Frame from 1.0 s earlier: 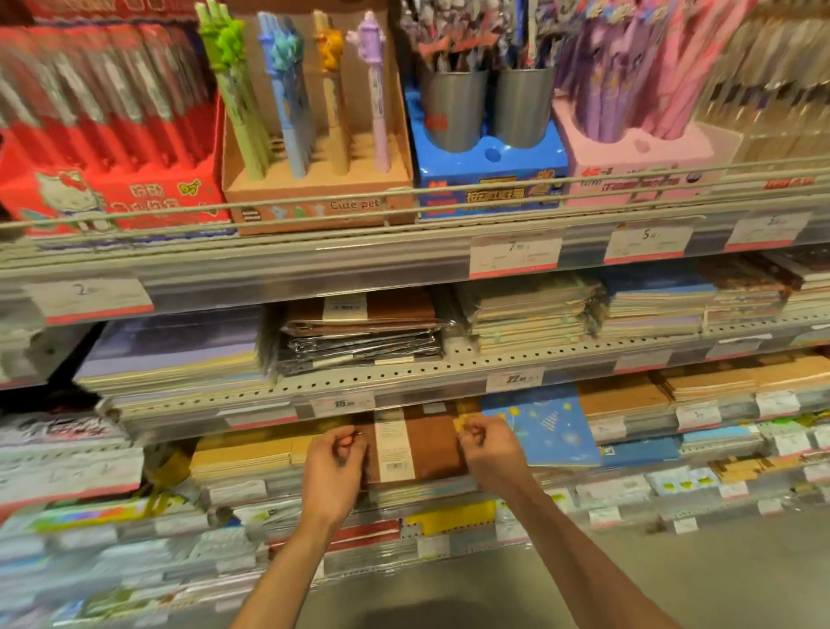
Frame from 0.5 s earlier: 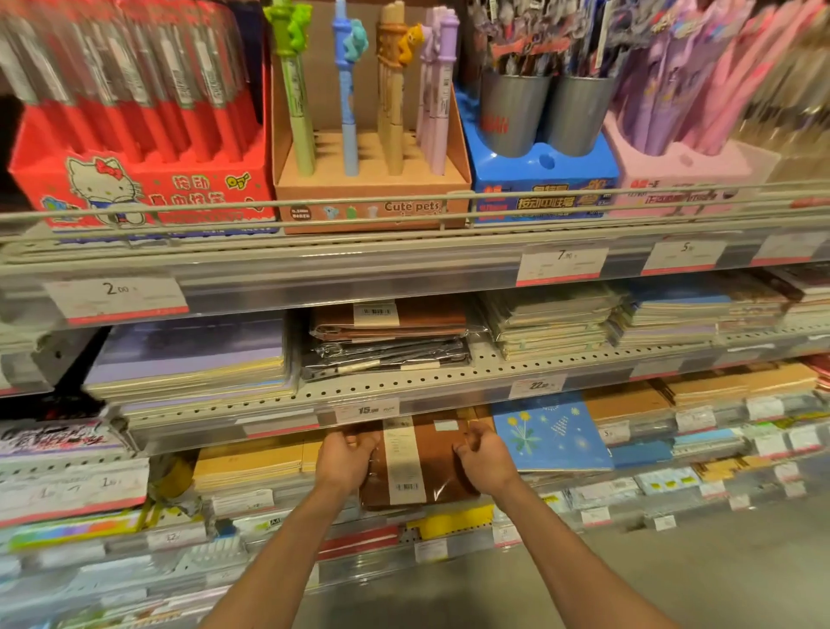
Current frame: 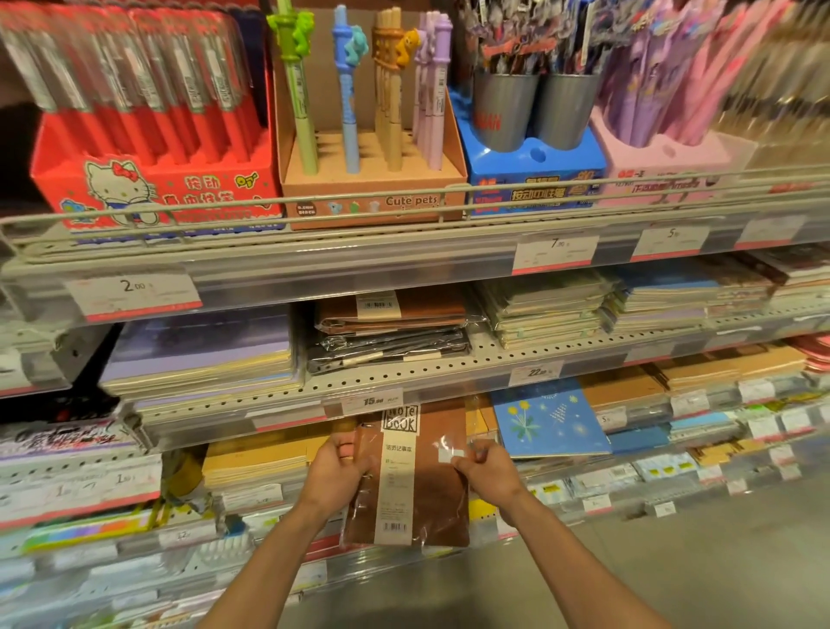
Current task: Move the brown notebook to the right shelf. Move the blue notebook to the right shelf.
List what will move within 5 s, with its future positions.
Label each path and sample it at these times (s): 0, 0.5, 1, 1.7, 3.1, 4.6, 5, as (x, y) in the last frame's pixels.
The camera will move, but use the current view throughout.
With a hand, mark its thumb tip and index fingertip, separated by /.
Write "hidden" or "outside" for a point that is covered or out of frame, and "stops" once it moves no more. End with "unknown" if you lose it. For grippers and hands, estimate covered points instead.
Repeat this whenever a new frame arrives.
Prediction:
brown leather notebook: (409, 469) (470, 519) (492, 448) (426, 387) (395, 307) (388, 300) (388, 300)
blue notebook with fireworks pattern: (547, 415) (547, 415) (547, 415) (547, 415) (547, 415) (566, 412) (550, 418)
left hand: (376, 460)/(363, 445) (428, 537)/(414, 518) (450, 473)/(424, 450) (368, 370)/(344, 360) (339, 322)/(319, 295) (523, 405)/(527, 409) (503, 403)/(501, 402)
right hand: (452, 460)/(464, 456) (524, 521)/(542, 509) (559, 449)/(572, 430) (490, 348)/(507, 326) (439, 325)/(459, 293) (604, 397)/(607, 404) (584, 402)/(590, 404)

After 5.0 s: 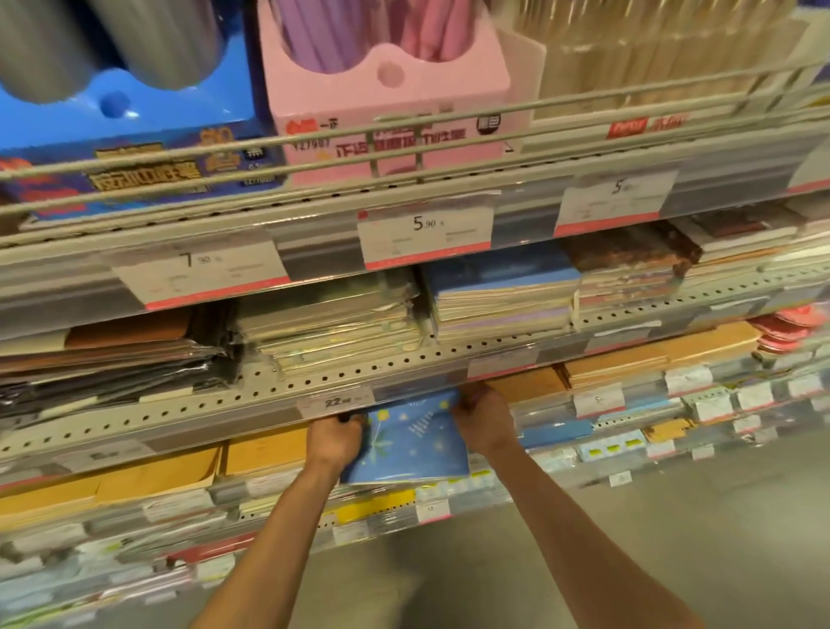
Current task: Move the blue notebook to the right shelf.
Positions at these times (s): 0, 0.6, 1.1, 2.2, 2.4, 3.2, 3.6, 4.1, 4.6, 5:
blue notebook with fireworks pattern: (409, 433) (418, 442) (429, 485) outside outside outside outside outside hidden outside
left hand: (355, 417)/(358, 413) (365, 429)/(357, 428) (382, 465)/(369, 460) (66, 550)/(57, 529) outside outside outside outside outside outside
right hand: (458, 409)/(456, 416) (464, 420)/(455, 407) (486, 463)/(477, 465) (323, 554)/(332, 533) (239, 554)/(248, 527) outside outside outside outside outside

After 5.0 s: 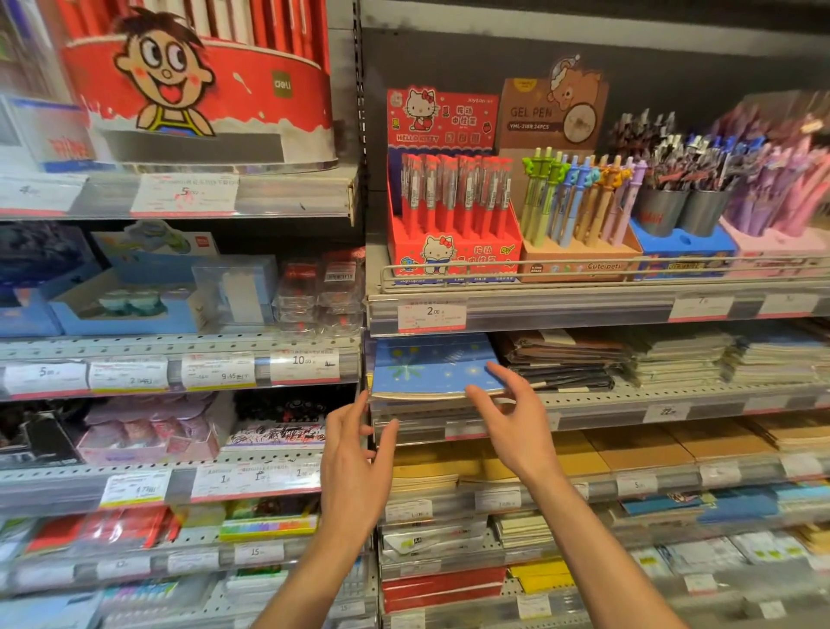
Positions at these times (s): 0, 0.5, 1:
left hand: (395, 421)/(368, 385) (412, 407)/(387, 361) (406, 416)/(392, 369)

